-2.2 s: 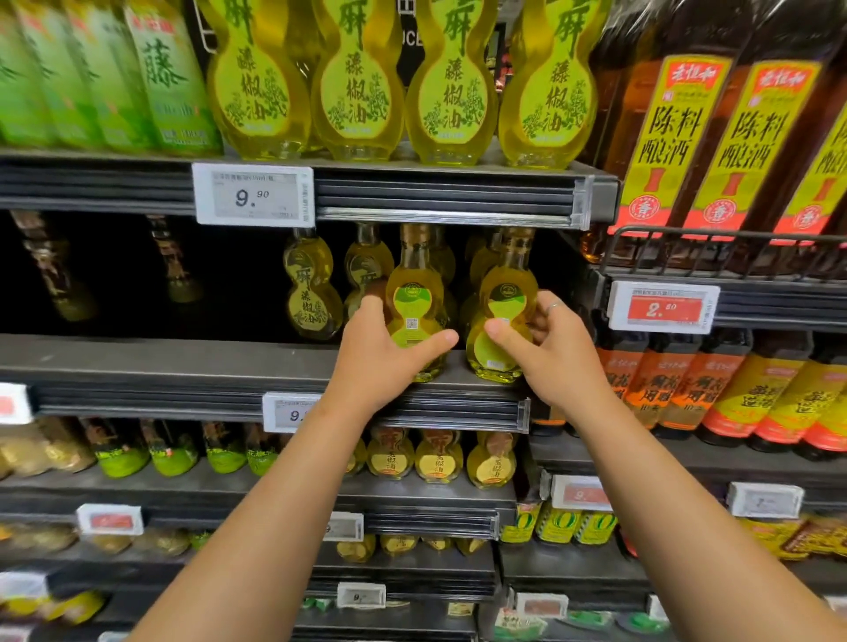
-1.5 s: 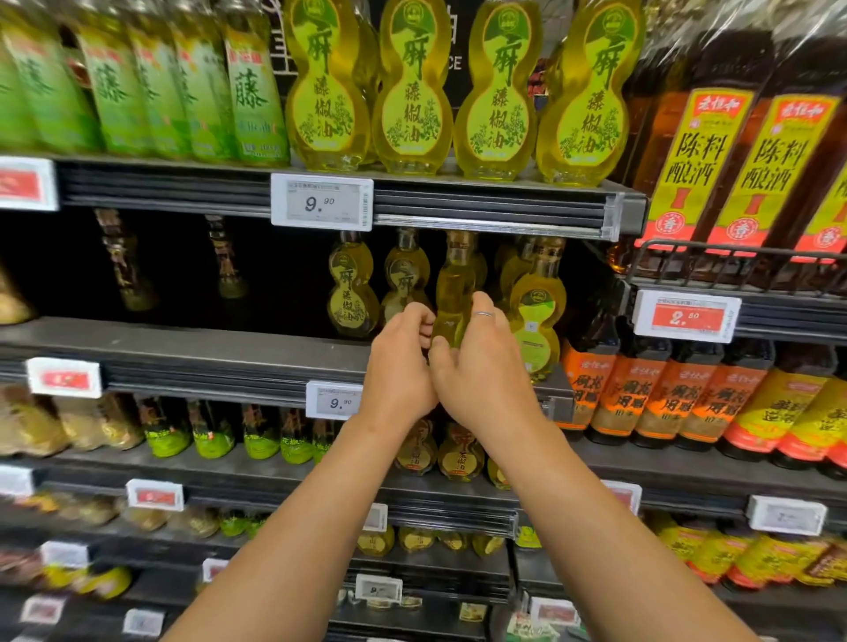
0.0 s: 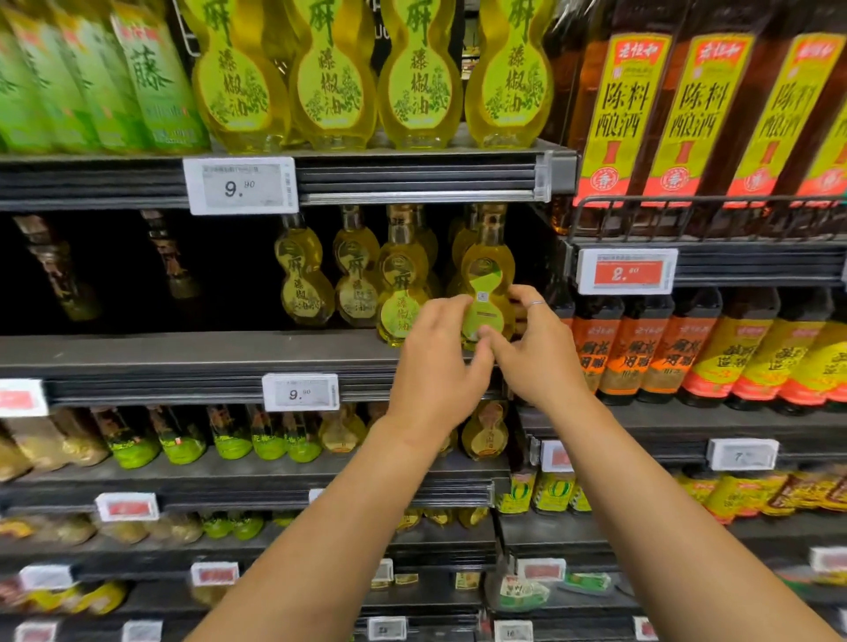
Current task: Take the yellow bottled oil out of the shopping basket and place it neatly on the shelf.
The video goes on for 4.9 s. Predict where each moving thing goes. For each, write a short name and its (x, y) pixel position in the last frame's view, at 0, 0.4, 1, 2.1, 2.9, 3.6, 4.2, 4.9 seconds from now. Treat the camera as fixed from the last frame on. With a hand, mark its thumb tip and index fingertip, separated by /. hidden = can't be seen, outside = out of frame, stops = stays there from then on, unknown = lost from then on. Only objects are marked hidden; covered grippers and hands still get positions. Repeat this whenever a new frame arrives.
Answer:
left hand: (488, 331)/(469, 293) (498, 326)/(488, 296) (420, 333)/(368, 294) (417, 321)/(388, 296) (289, 626)/(295, 620) outside outside outside
right hand: (481, 327)/(493, 293) (492, 349)/(495, 306) (473, 334)/(491, 292) (478, 325)/(502, 282) outside/(478, 636) outside outside outside

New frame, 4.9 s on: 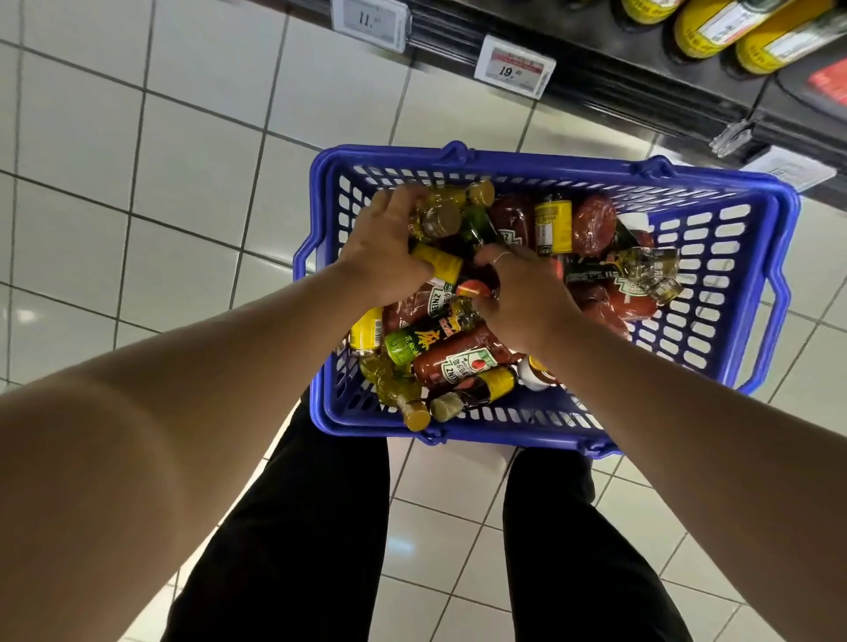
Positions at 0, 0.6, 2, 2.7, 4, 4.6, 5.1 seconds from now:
yellow gourd-shaped oil bottle: (439, 201) (417, 201) (791, 432) (394, 258) hidden hidden hidden
left hand: (426, 270)/(425, 190) (451, 309)/(441, 239) (623, 408)/(655, 346) (404, 291)/(375, 226) unknown
right hand: (472, 300)/(475, 262) (458, 169)/(490, 186) (801, 409)/(780, 409) (370, 434)/(386, 368) unknown

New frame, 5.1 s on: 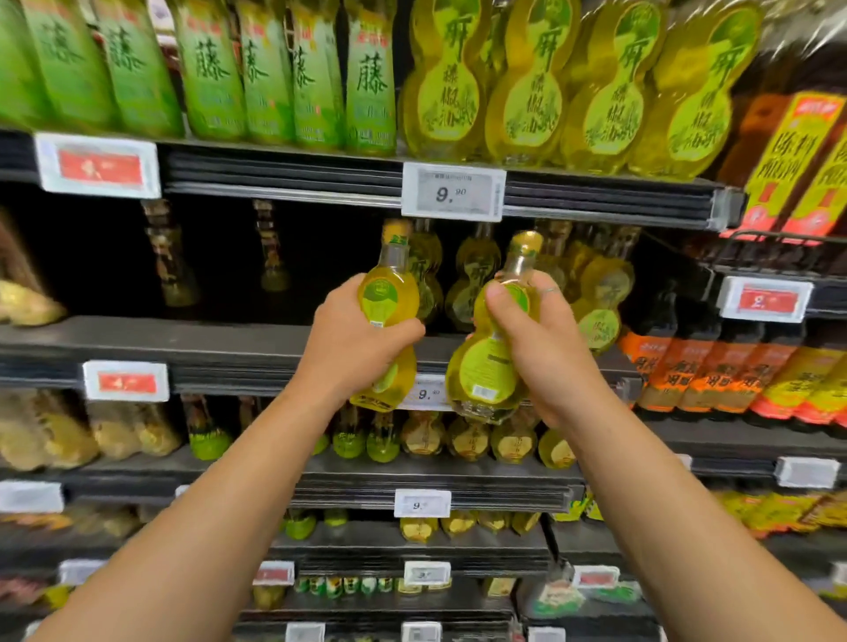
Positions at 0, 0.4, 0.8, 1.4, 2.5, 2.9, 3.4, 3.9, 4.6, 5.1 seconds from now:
yellow gourd-shaped oil bottle: (386, 320) (397, 298) (398, 292) (387, 283) (396, 289) (409, 286) (421, 287) (431, 278) (431, 278) (419, 286)
yellow gourd-shaped oil bottle: (496, 334) (481, 299) (483, 296) (487, 287) (487, 287) (485, 286) (484, 294) (498, 288) (495, 292) (486, 289)
left hand: (423, 325)/(401, 306) (428, 311)/(402, 310) (429, 305)/(388, 309) (412, 338)/(379, 302) (390, 335)/(385, 302) (398, 329)/(397, 297) (408, 327)/(404, 294) (509, 334)/(485, 295) (479, 322)/(465, 301) (421, 328)/(399, 297)
right hand: (490, 281)/(496, 266) (468, 275)/(482, 279) (464, 308)/(501, 275) (386, 330)/(409, 278) (398, 321)/(422, 300) (415, 333)/(437, 299) (469, 334)/(505, 301) (488, 342)/(514, 304) (471, 348)/(526, 284) (455, 329)/(514, 307)

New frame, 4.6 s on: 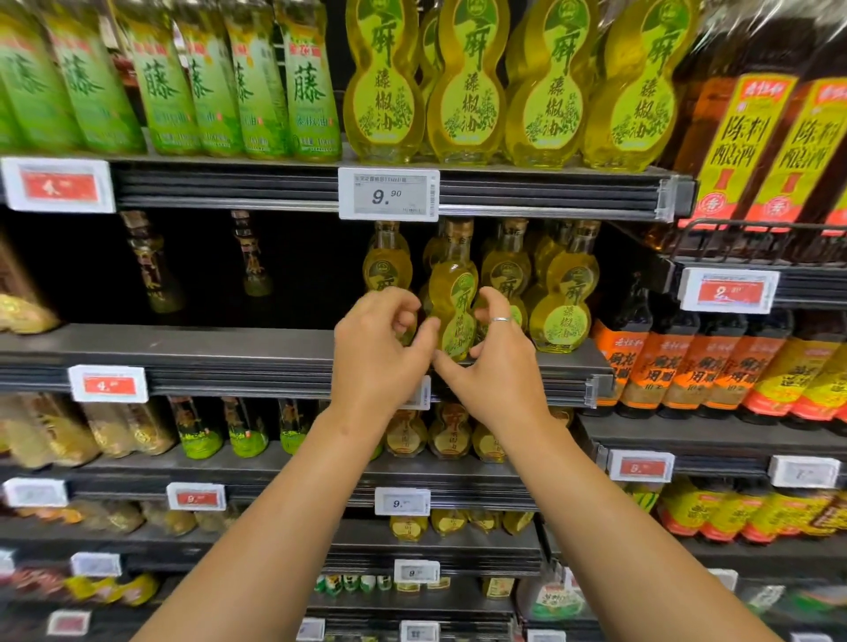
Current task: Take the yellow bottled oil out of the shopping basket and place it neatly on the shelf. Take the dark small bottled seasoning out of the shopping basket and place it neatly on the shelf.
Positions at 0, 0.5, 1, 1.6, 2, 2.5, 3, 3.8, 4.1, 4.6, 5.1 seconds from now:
left hand: (434, 321)/(420, 301) (387, 329)/(368, 299) (382, 327)/(363, 297) (510, 316)/(492, 273) (526, 310)/(503, 291) (526, 321)/(497, 299) (449, 336)/(364, 306) (414, 328)/(361, 292) (323, 374)/(315, 353) outside outside
right hand: (430, 347)/(485, 282) (417, 329)/(479, 305) (409, 319)/(478, 301) (540, 316)/(604, 287) (534, 320)/(598, 285) (541, 323)/(593, 291) (525, 331)/(592, 299) (521, 332)/(591, 299) (535, 364)/(567, 340) outside outside

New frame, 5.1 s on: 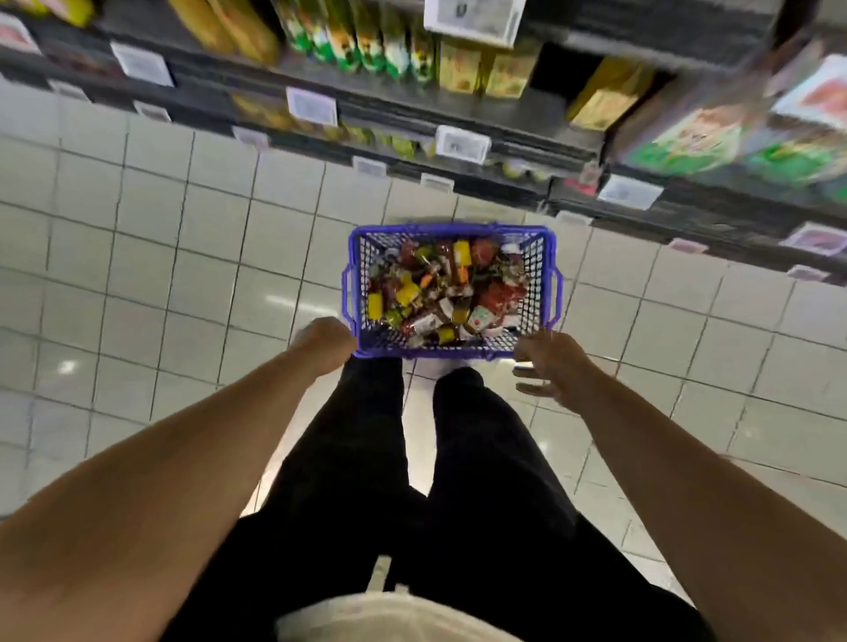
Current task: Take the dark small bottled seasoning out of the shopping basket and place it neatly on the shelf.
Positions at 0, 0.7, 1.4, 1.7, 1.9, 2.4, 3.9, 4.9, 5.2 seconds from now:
small dark seasoning bottle with green base: hidden (409, 306) (413, 314) (396, 273) (288, 179) hidden hidden hidden hidden
small dark seasoning bottle with green base: hidden (491, 272) (500, 279) (491, 265) (456, 162) hidden hidden hidden hidden
left hand: (349, 344)/(347, 344) (406, 321)/(386, 304) (414, 338)/(410, 322) (394, 314)/(409, 286) (298, 246)/(327, 205) unknown
right hand: (512, 348)/(515, 349) (501, 275)/(511, 251) (496, 292)/(506, 275) (497, 263)/(496, 246) (455, 123)/(428, 108) unknown

